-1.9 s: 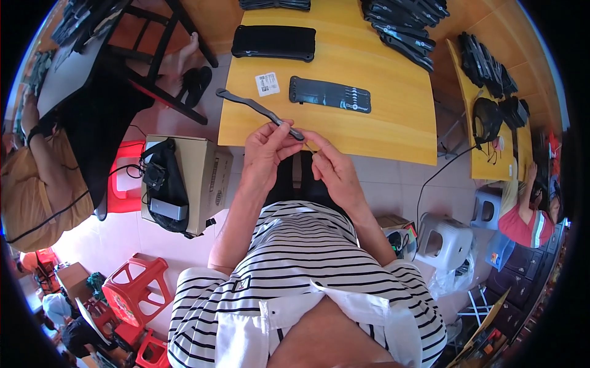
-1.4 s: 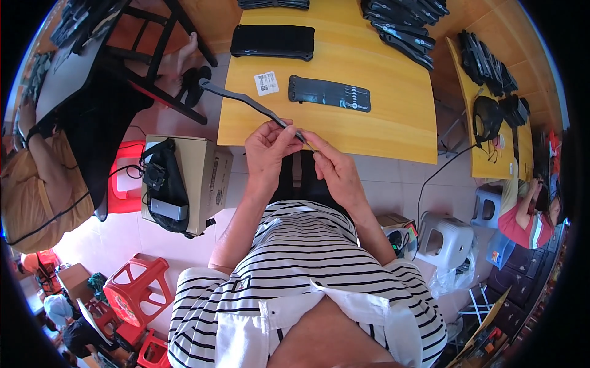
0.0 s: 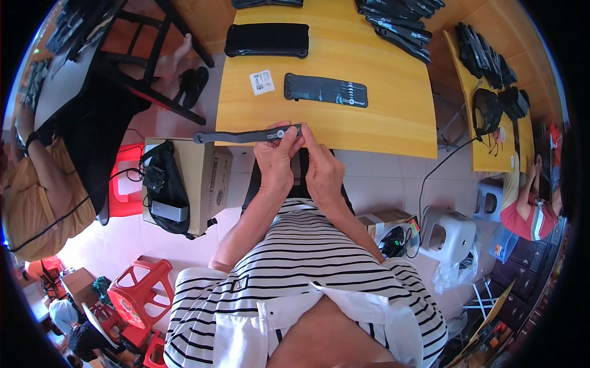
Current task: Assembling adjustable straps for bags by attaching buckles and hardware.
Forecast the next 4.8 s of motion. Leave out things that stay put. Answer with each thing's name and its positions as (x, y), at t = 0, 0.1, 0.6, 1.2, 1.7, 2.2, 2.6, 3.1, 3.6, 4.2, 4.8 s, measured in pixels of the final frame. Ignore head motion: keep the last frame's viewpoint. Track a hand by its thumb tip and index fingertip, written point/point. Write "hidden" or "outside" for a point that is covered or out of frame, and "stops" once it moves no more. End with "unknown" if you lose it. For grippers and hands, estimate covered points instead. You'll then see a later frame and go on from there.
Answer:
dark gray strap with buckle and white logo: (247, 137) (247, 137) (241, 135) (244, 132) (247, 113) (246, 97) (260, 87) (249, 91) (255, 106) (265, 121) (270, 123)
small screwdriver with orange handle: hidden hidden hidden hidden hidden hidden (301, 128) (293, 131) (294, 142) (312, 169) (305, 172)
left hand: (293, 129)/(288, 122) (295, 128)/(289, 122) (288, 123)/(282, 119) (292, 118)/(286, 114) (298, 123)/(294, 119) (295, 118)/(293, 115) (288, 125)/(288, 120) (276, 111)/(276, 121) (283, 141)/(272, 149) (277, 140)/(271, 154) (273, 139)/(268, 157)
right hand: (310, 152)/(307, 126) (310, 149)/(308, 124) (319, 142)/(306, 117) (311, 137)/(308, 115) (314, 140)/(303, 124) (318, 133)/(309, 120) (312, 136)/(303, 122) (299, 136)/(287, 127) (296, 144)/(284, 135) (296, 148)/(280, 140) (294, 153)/(278, 146)

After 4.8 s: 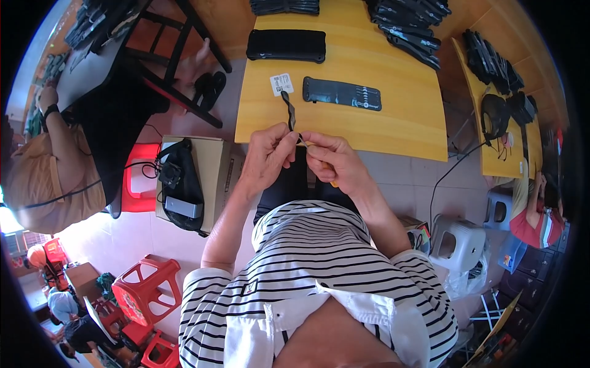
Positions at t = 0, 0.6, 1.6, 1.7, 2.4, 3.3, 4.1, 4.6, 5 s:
dark gray strap with buckle and white logo: (292, 118) (311, 133) (338, 134) (339, 134) (258, 102) (271, 106) stops
dark gray strap with buckle and white logo: hidden hidden (358, 133) (359, 131) (464, 128) (336, 116) (340, 128) (341, 108) (341, 106)
small screwdriver with orange handle: (324, 166) hidden (358, 161) (361, 159) (478, 134) hidden (394, 151) (392, 120) (391, 117)
left hand: (295, 133)/(289, 150) (304, 142)/(299, 163) (345, 131)/(339, 158) (345, 130)/(339, 157) (224, 127)/(235, 146) (301, 130)/(330, 151) (307, 111)/(317, 114) (304, 100)/(305, 101) (304, 99)/(302, 101)
right hand: (314, 147)/(298, 140) (308, 152)/(309, 159) (369, 124)/(374, 142) (375, 122)/(379, 140) (498, 127)/(494, 134) (384, 146)/(378, 133) (381, 139)/(378, 142) (379, 117)/(378, 120) (379, 113)/(381, 116)

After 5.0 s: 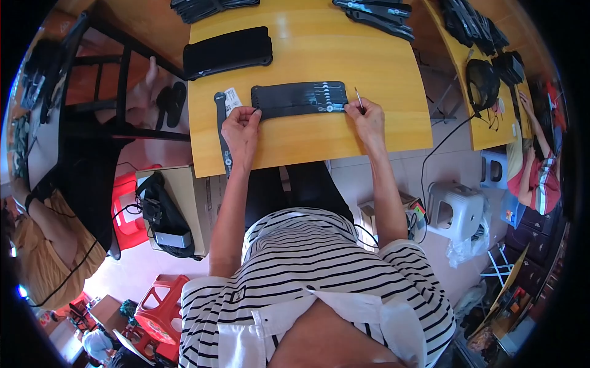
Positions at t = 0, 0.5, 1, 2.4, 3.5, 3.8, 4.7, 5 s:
small screwdriver with orange handle: (361, 108) (362, 107) (360, 107) (358, 104) (361, 94) (346, 62) (361, 93) (366, 77)
left hand: (257, 111)/(256, 113) (259, 110)/(255, 112) (258, 110)/(254, 113) (257, 109)/(252, 112) (251, 104)/(245, 101) (294, 97)/(276, 78) (300, 101)/(275, 77) (241, 125)/(218, 115)
right hand: (346, 105)/(349, 109) (348, 106)/(351, 110) (346, 106)/(351, 111) (346, 104)/(351, 109) (348, 96)/(352, 99) (344, 71)/(350, 70) (325, 69)/(334, 64) (360, 82)/(362, 79)

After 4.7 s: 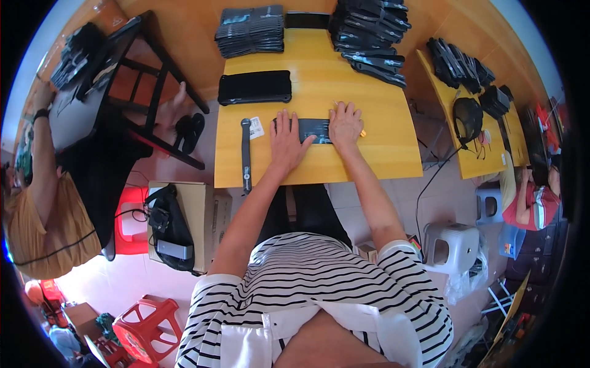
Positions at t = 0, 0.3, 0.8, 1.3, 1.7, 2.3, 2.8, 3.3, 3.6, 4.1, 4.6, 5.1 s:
dark gray strap with buckle and white logo: (246, 155) (247, 140) (244, 162) (254, 163) (252, 169) (248, 165) (247, 164) (246, 164) (246, 167) (251, 168) (249, 167) (246, 164)
small screwdriver with orange handle: (361, 132) (365, 117) (348, 142) (326, 173) (305, 201) (294, 191) (294, 193) (291, 193) (289, 193) (287, 193) (282, 192) hidden
left hand: (311, 136)/(292, 114) (261, 148)/(243, 137) (258, 175)/(253, 172) (273, 176)/(270, 173) (269, 176)/(281, 175) (265, 172)/(277, 171) (268, 173)/(277, 171) (265, 173)/(274, 171) (267, 176)/(274, 179) (276, 188)/(276, 193) (272, 188)/(268, 193) (260, 176)/(275, 182)
right hand: (333, 111)/(341, 108) (360, 122)/(362, 120) (315, 181)/(315, 175) (284, 196)/(285, 189) (295, 179)/(292, 181) (301, 196)/(288, 177) (302, 198)/(288, 178) (297, 194)/(281, 180) (294, 195)/(280, 183) (291, 196)/(277, 185) (288, 196)/(274, 185) (289, 199)/(272, 186)

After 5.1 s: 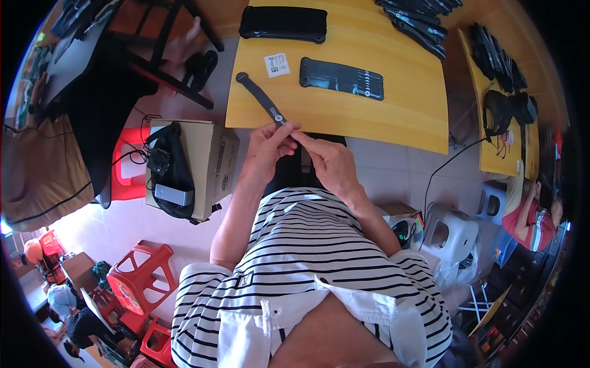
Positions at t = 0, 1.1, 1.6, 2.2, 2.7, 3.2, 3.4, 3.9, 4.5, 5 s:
small screwdriver with orange handle: hidden (312, 136) (307, 135) (325, 141) (329, 143) (328, 168) (303, 144) (306, 143) (301, 144) (297, 145)
left hand: (281, 118)/(296, 126) (300, 125)/(303, 121) (303, 126)/(306, 126) (292, 129)/(295, 131) (292, 126)/(293, 130) (297, 127)/(296, 135) (297, 129)/(297, 135) (296, 127)/(297, 135) (289, 125)/(293, 136) (285, 140)/(279, 147)
right hand: (310, 148)/(294, 130) (327, 148)/(319, 132) (316, 143)/(308, 138) (314, 145)/(307, 135) (318, 147)/(311, 137) (309, 149)/(304, 158) (312, 150)/(306, 145) (310, 148)/(302, 135) (305, 149)/(297, 137) (299, 149)/(286, 137)

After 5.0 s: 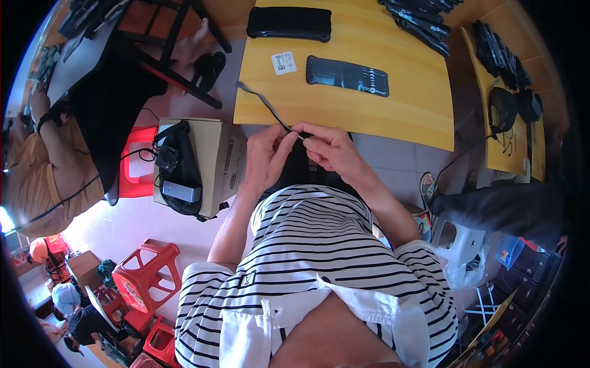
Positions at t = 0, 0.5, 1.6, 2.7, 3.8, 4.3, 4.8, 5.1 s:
dark gray strap with buckle and white logo: (271, 109) (270, 106) (270, 106) (278, 116) (331, 130) (332, 106) (342, 73) (348, 75)
dark gray strap with buckle and white logo: hidden hidden hidden hidden hidden (360, 107) (424, 97) (439, 93)
small screwdriver with orange handle: (304, 139) (302, 138) (323, 155) hidden (343, 138) (368, 138) (446, 128) (461, 120)
left hand: (292, 134)/(286, 142) (291, 135)/(287, 140) (293, 126)/(282, 136) (290, 131)/(284, 149) (328, 118)/(322, 141) (317, 97)/(307, 114) (292, 57)/(279, 74) (290, 64)/(274, 84)
right hand: (306, 143)/(294, 132) (304, 141)/(292, 130) (309, 138)/(295, 124) (298, 134)/(299, 144) (337, 119)/(336, 135) (377, 103)/(379, 119) (459, 107)/(458, 122) (477, 101)/(475, 116)

